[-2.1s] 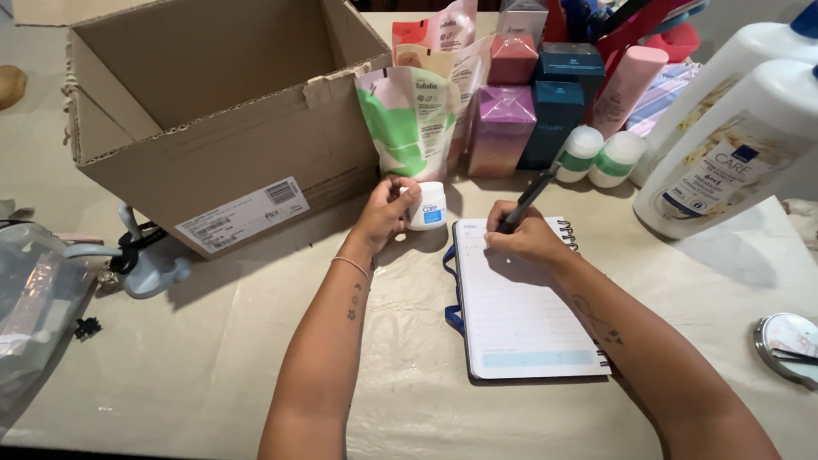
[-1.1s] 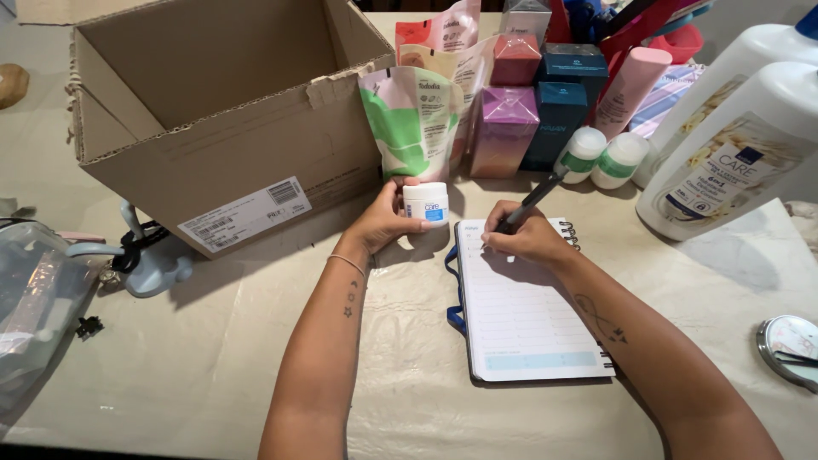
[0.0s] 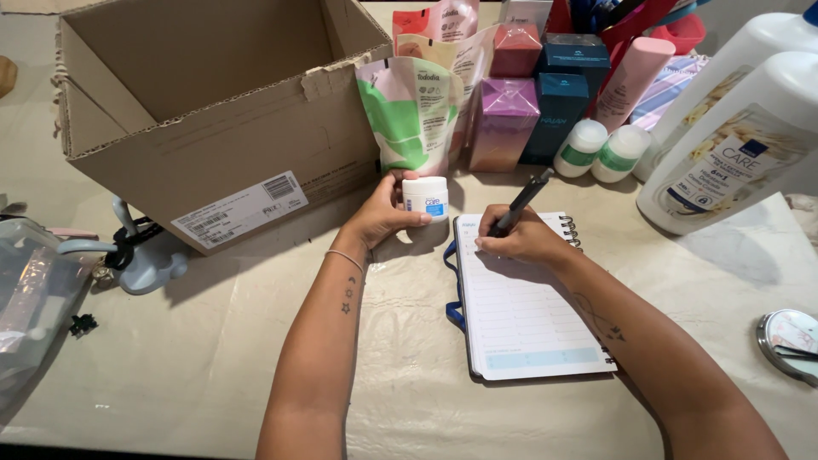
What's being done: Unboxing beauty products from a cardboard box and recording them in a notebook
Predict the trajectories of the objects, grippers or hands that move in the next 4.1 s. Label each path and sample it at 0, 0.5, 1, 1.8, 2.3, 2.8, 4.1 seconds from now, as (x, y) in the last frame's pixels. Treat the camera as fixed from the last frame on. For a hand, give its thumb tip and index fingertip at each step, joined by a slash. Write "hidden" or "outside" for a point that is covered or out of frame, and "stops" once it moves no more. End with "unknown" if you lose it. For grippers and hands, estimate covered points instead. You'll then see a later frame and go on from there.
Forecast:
small white cream jar with blue label: (426, 199) (426, 199) (427, 199) (426, 199) (427, 198) (426, 200) (457, 182)
dark grey ballpoint pen: (519, 206) (519, 205) (519, 203) (520, 198) (519, 197) (519, 197) (574, 190)
left hand: (428, 221)/(413, 178) (429, 222)/(413, 178) (429, 223)/(413, 178) (428, 222)/(412, 178) (429, 223)/(412, 177) (428, 222)/(413, 178) (458, 214)/(446, 156)
right hand: (480, 244)/(479, 236) (480, 246)/(481, 238) (482, 246)/(481, 239) (484, 247)/(484, 240) (485, 247)/(485, 241) (487, 245)/(486, 239) (516, 188)/(516, 159)

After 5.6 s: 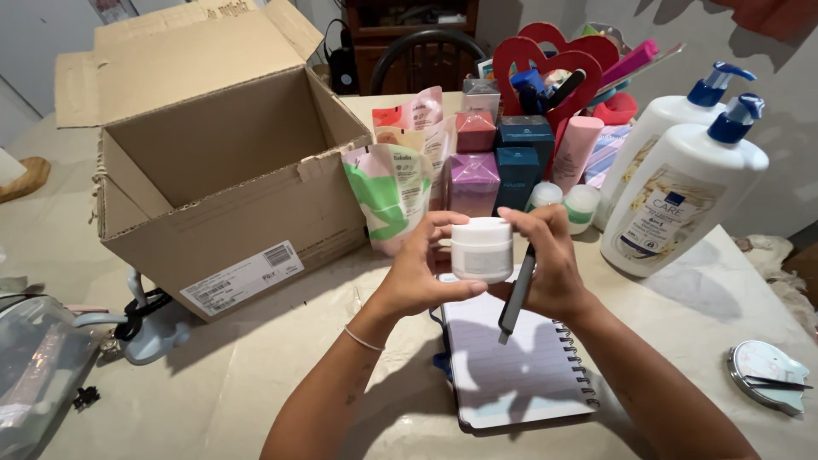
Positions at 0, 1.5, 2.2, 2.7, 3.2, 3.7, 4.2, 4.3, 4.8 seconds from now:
small white cream jar with blue label: (482, 249) (482, 250) (482, 248) (433, 246) (429, 254) stops
dark grey ballpoint pen: (519, 289) (538, 280) (538, 281) (554, 249) (525, 254) (512, 265) stops
left hand: (480, 290)/(463, 217) (457, 252)/(453, 231) (469, 274)/(460, 222) (428, 272)/(422, 228) (421, 278)/(419, 237) (423, 283)/(416, 240) stops
right hand: (479, 272)/(504, 213) (469, 275)/(460, 276) (466, 289)/(461, 271) (502, 257)/(501, 271) (485, 291)/(487, 282) (472, 300)/(473, 287) stops

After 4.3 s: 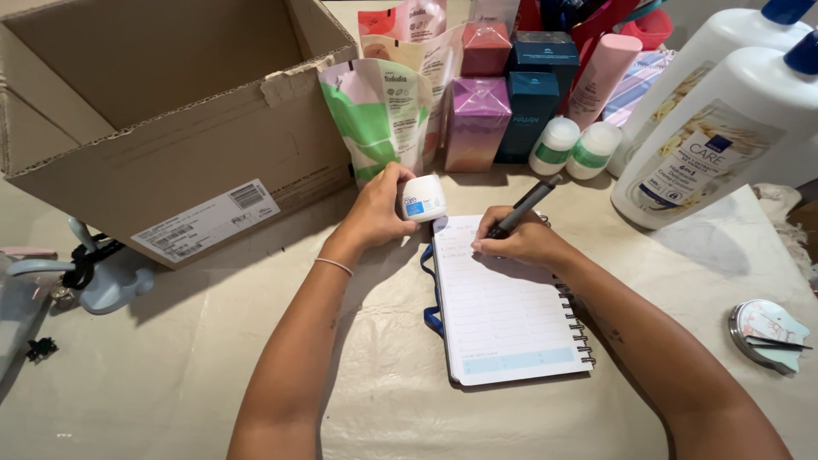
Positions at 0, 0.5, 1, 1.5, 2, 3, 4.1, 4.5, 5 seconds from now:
small white cream jar with blue label: (423, 199) (423, 199) (422, 199) (424, 201) (424, 199) (422, 201) (457, 176) (456, 175) (445, 195)
dark grey ballpoint pen: (521, 210) (520, 210) (522, 207) (546, 203) (537, 208) (536, 207) (538, 197) (541, 193) (536, 196)
left hand: (418, 230)/(410, 182) (418, 230)/(409, 183) (416, 229)/(409, 183) (418, 230)/(411, 183) (417, 232)/(410, 184) (416, 230)/(411, 183) (441, 220)/(424, 160) (444, 216)/(423, 157) (431, 222)/(433, 179)
right hand: (475, 248)/(477, 238) (477, 248)/(478, 239) (480, 247)/(480, 237) (499, 241)/(502, 231) (493, 246)/(494, 236) (496, 245)/(496, 238) (496, 237)/(501, 229) (498, 236)/(501, 227) (493, 239)/(495, 229)

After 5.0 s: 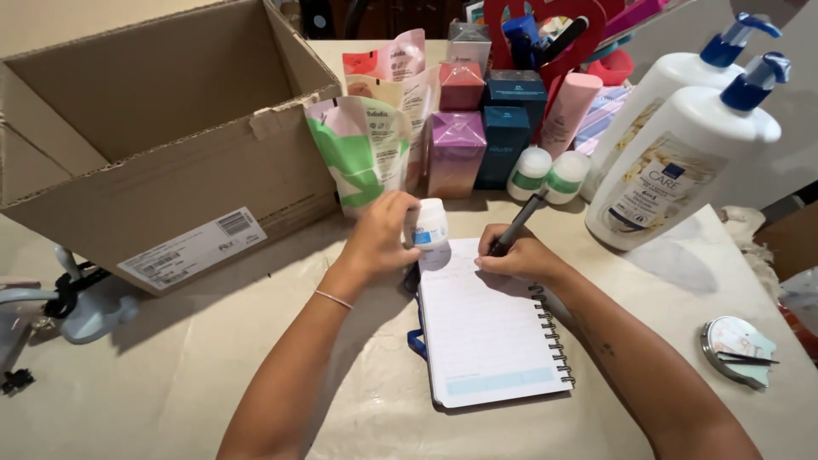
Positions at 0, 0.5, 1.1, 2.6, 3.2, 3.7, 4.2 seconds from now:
small white cream jar with blue label: (429, 224) (431, 228) (430, 228) (429, 229) (480, 247) (545, 247) hidden
dark grey ballpoint pen: (516, 224) (513, 227) (511, 229) (514, 223) (512, 252) (544, 226) (528, 217)
left hand: (417, 250)/(418, 208) (416, 256)/(420, 217) (415, 256)/(419, 217) (415, 256)/(419, 217) (466, 253)/(481, 247) (441, 247)/(451, 227) (418, 235)/(421, 237)
right hand: (477, 266)/(478, 255) (474, 266)/(475, 258) (477, 268)/(478, 260) (480, 267)/(483, 260) (484, 281)/(478, 208) (530, 249)/(557, 225) (551, 230)/(530, 204)

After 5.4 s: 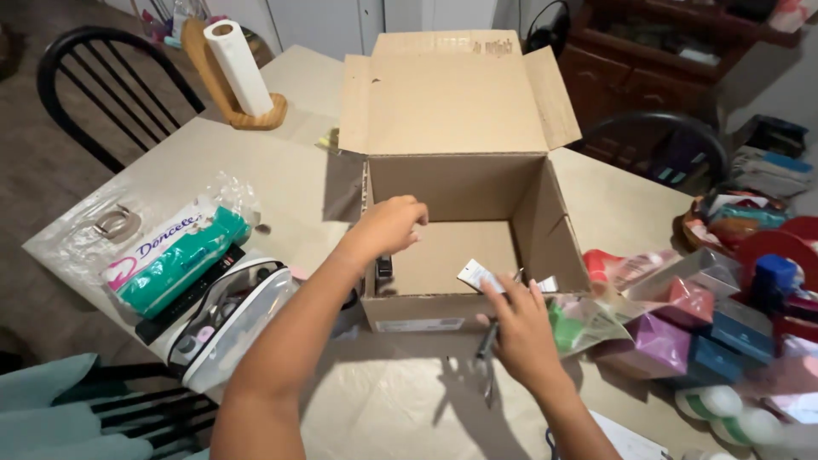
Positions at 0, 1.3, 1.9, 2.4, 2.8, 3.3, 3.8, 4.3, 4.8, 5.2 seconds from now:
dark grey ballpoint pen: (489, 339) (479, 344) (477, 345) (507, 342) (572, 356) (586, 412) (597, 430) (608, 437) stops
white and red cream tube: (484, 280) hidden (500, 309) (514, 232) (524, 245) (577, 315) (618, 349) (600, 332) stops
left hand: (414, 239)/(420, 227) (496, 317)/(498, 311) (475, 312)/(485, 300) (518, 240)/(517, 222) (531, 216)/(554, 212) (567, 295)/(592, 308) (576, 373)/(592, 354) (575, 367)/(591, 348) (569, 365)/(583, 346) (569, 368)/(582, 348)
right hand: (484, 319)/(489, 288) (479, 314)/(478, 304) (475, 312)/(476, 302) (486, 320)/(500, 301) (549, 329)/(512, 320) (548, 380)/(539, 364) (554, 393)/(547, 381) (564, 393)/(558, 391) (560, 391)/(551, 387) (561, 392)/(549, 380)

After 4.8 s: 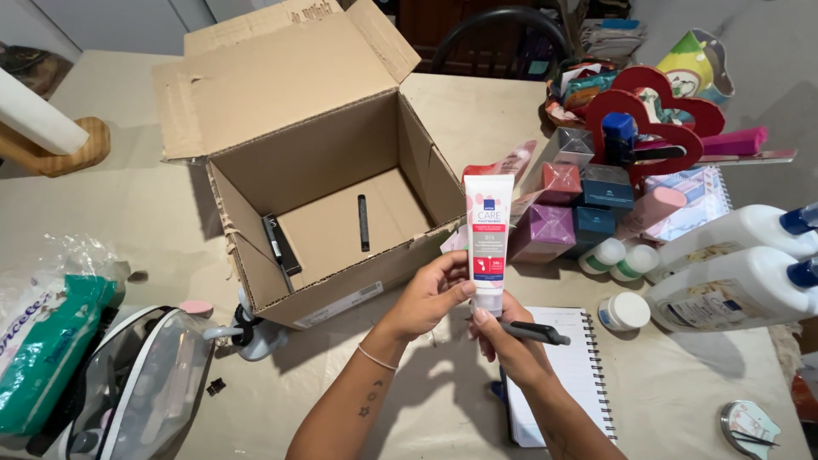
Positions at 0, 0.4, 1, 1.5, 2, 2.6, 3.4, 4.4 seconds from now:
dark grey ballpoint pen: (523, 330) (525, 334) (523, 350) (577, 322) (555, 324) (552, 324) (555, 319) (559, 320)
white and red cream tube: (488, 243) (489, 245) (509, 279) (480, 283) stops
left hand: (475, 285)/(484, 261) (476, 288)/(484, 263) (499, 323)/(495, 278) (490, 331)/(475, 289) (485, 330)/(474, 293) (487, 335)/(479, 300) stops
right hand: (478, 311)/(472, 309) (478, 312)/(468, 304) (489, 343)/(496, 336) (540, 322)/(533, 325) (515, 342)/(517, 334) (515, 345)/(516, 340) (516, 339)/(519, 334) (523, 339)/(523, 333)

